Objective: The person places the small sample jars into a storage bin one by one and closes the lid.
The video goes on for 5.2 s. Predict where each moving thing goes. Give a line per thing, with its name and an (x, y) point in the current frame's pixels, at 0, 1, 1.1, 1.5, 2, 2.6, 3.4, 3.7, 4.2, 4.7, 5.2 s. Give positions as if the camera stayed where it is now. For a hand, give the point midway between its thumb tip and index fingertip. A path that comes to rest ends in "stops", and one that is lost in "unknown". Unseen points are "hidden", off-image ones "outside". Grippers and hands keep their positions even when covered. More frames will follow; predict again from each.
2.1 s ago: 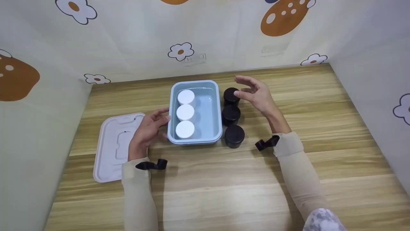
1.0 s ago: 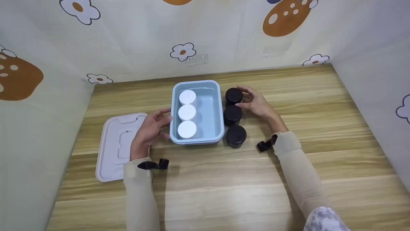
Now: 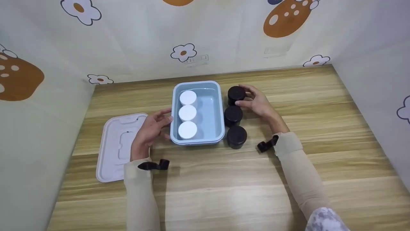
small black jar: (236, 95) (234, 89) (232, 89) (225, 91) (212, 88) (205, 91) (205, 92) (203, 94) (202, 96) (203, 98) (208, 99)
right hand: (235, 96) (233, 90) (231, 90) (224, 92) (210, 88) (203, 90) (203, 93) (202, 95) (202, 100) (205, 101) (204, 95)

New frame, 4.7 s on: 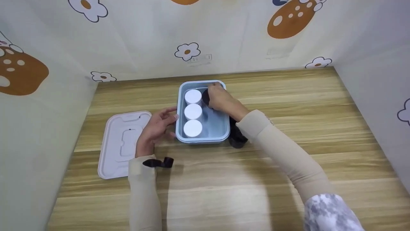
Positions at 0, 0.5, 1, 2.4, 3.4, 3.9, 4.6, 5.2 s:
small black jar: (236, 116) (236, 116) (236, 116) (236, 116) (239, 113) (239, 113) (242, 106) (244, 99)
right hand: (208, 100) (208, 94) (214, 96) (238, 108) (234, 115) (234, 115) (238, 108) (241, 100)

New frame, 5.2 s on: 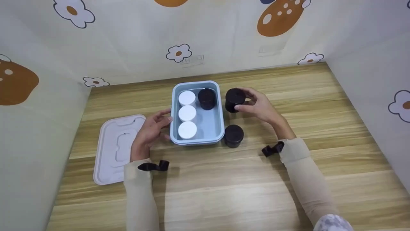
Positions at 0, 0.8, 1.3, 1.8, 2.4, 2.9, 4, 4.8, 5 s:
small black jar: (234, 100) (231, 99) (224, 103) (216, 102) (209, 102) (206, 104) (206, 111) stops
right hand: (234, 99) (230, 98) (223, 102) (215, 102) (207, 103) (203, 105) (203, 112) stops

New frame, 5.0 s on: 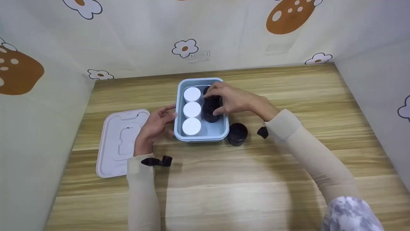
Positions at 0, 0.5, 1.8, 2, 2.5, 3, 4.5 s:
small black jar: (238, 134) (238, 134) (238, 134) (238, 134) (238, 134) (238, 134) (244, 117)
right hand: (207, 108) (213, 111) (234, 124) (234, 126) (236, 133) (235, 135) (244, 119)

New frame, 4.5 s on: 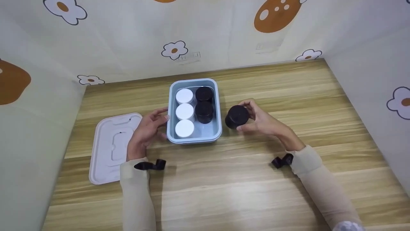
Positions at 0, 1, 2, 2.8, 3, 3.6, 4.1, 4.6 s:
small black jar: (236, 117) (227, 110) (207, 116) (203, 120) (204, 121) (204, 124) (205, 126) (207, 127)
right hand: (236, 119) (225, 112) (204, 117) (201, 122) (202, 122) (200, 127) (201, 128) (203, 123)

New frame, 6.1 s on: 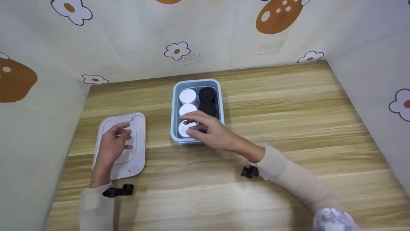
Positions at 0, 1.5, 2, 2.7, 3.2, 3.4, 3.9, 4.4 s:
white plastic bin lid: (121, 146) (123, 146) (123, 148) (123, 137) (127, 127) (126, 118) (158, 104) (163, 98)
left hand: (126, 129) (94, 150) (96, 153) (88, 139) (93, 127) (97, 120) (134, 105) (162, 105)
right hand: (181, 127) (146, 150) (145, 155) (149, 152) (142, 140) (133, 122) (131, 92) (149, 81)

